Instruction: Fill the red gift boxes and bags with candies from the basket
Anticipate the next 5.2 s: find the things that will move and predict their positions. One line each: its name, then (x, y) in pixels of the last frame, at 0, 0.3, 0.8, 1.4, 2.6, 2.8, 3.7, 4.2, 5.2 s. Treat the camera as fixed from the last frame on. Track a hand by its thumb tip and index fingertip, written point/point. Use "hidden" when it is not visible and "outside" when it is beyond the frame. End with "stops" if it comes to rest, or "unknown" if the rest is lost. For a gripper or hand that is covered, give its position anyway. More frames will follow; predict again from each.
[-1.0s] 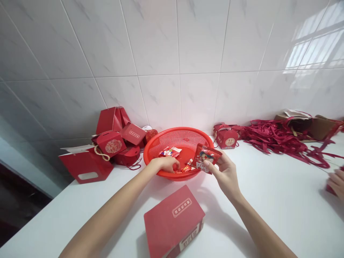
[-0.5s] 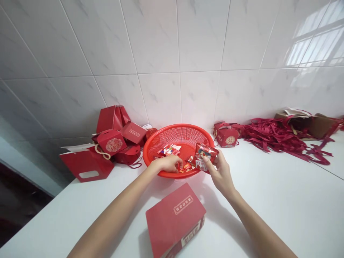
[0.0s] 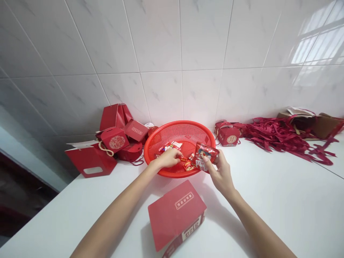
red cardboard gift box: (177, 217) (177, 217) (177, 217) (177, 217) (177, 217) (177, 217) (179, 228) (173, 208) (194, 193)
large red snack packet: (206, 158) (207, 157) (199, 148) (194, 147) (197, 172) (196, 172) (204, 167) (211, 161) (217, 159)
small red and yellow candy: (183, 159) (183, 154) (186, 157) (187, 163) (190, 167) (191, 166) (199, 161) (207, 154) hidden
red plastic basket: (181, 149) (181, 148) (177, 148) (183, 143) (175, 143) stops
right hand: (205, 157)/(205, 153) (205, 156)/(205, 153) (197, 146)/(197, 142) (193, 145)/(193, 144) (196, 164)/(195, 162) (193, 169)/(193, 162) (201, 163)/(202, 155) (209, 158)/(210, 151) (213, 155)/(212, 149)

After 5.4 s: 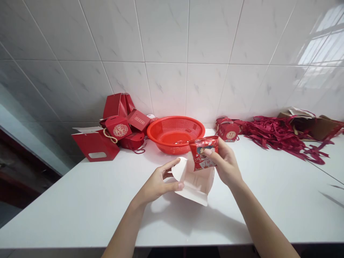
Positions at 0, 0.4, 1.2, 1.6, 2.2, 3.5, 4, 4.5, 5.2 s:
large red snack packet: (204, 153) (198, 160) (197, 168) (197, 167) (195, 168) (207, 157) (214, 155) (208, 155) (207, 159)
small red and white candy: hidden hidden hidden hidden (175, 139) (184, 144) (187, 161) (189, 179) (189, 179)
left hand: (184, 184)/(180, 159) (185, 188)/(178, 159) (181, 169)/(182, 151) (169, 147)/(169, 148) (176, 144)/(177, 143) (184, 151)/(184, 145) (188, 171)/(191, 157) (177, 177)/(182, 168) (177, 174)/(185, 160)
right hand: (204, 148)/(202, 143) (197, 156)/(195, 154) (197, 162)/(194, 157) (197, 163)/(194, 159) (196, 163)/(193, 161) (209, 149)/(209, 147) (218, 144)/(220, 145) (215, 147)/(220, 146) (213, 151)/(218, 148)

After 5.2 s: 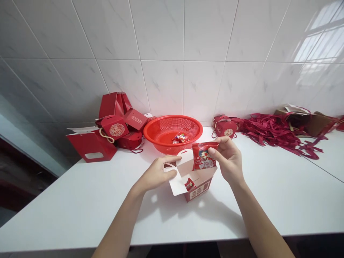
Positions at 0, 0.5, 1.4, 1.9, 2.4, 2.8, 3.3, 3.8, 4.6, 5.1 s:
large red snack packet: (204, 156) (197, 162) (186, 151) (186, 156) (188, 152) (187, 153) (187, 152) (188, 154) (188, 152) (185, 150)
left hand: (175, 172)/(182, 158) (174, 167)/(184, 155) (174, 154)/(178, 158) (174, 155)/(173, 165) (179, 158)/(178, 167) (178, 158)/(176, 167) (178, 157)/(176, 167) (177, 158)/(174, 167) (177, 158)/(175, 167) (175, 156)/(172, 167)
right hand: (209, 148)/(215, 145) (199, 151)/(201, 152) (199, 142)/(202, 140) (195, 149)/(196, 141) (196, 148)/(199, 139) (195, 149)/(198, 139) (195, 148)/(198, 140) (196, 149)/(197, 143) stops

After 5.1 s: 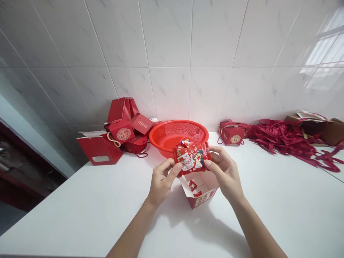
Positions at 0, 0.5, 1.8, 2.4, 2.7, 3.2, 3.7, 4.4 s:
red cardboard gift box: (200, 190) (200, 190) (200, 190) (200, 190) (200, 190) (198, 187) (197, 185) (197, 182)
large red snack packet: (192, 158) (191, 157) (191, 171) (195, 168) (196, 165) (200, 173) (198, 182) (197, 180)
left hand: (182, 163)/(178, 175) (181, 161)/(177, 174) (177, 163)/(179, 160) (180, 169)/(181, 159) (179, 164)/(181, 156) (176, 173)/(186, 163) (176, 174)/(185, 163) (181, 172)/(186, 163)
right hand: (206, 158)/(206, 150) (209, 155)/(205, 154) (210, 160)/(207, 163) (208, 166)/(202, 161) (210, 163)/(204, 160) (205, 161)/(201, 158) (201, 170)/(196, 174) (210, 198)/(203, 165)

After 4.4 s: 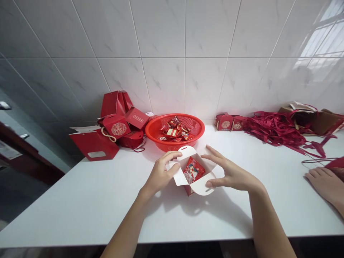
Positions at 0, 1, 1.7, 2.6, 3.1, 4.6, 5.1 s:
red cardboard gift box: (192, 173) (187, 164) (190, 169) (189, 171) (205, 157) (242, 128) (242, 126)
left hand: (177, 164)/(182, 155) (170, 159)/(175, 148) (182, 161)/(178, 147) (185, 165)/(184, 162) (188, 167)/(189, 154) (190, 179)/(192, 171) (189, 180)/(191, 171)
right hand: (205, 186)/(198, 157) (199, 173)/(196, 148) (194, 168)/(191, 153) (183, 174)/(186, 156) (205, 158)/(206, 144) (234, 131)/(256, 124) (232, 128)/(254, 124)

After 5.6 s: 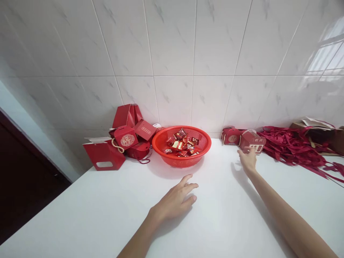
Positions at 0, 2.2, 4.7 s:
red gift bag with window: (104, 155) (114, 160) (181, 191)
left hand: (195, 197)/(199, 189) (109, 135)/(104, 138) (184, 164)/(187, 161)

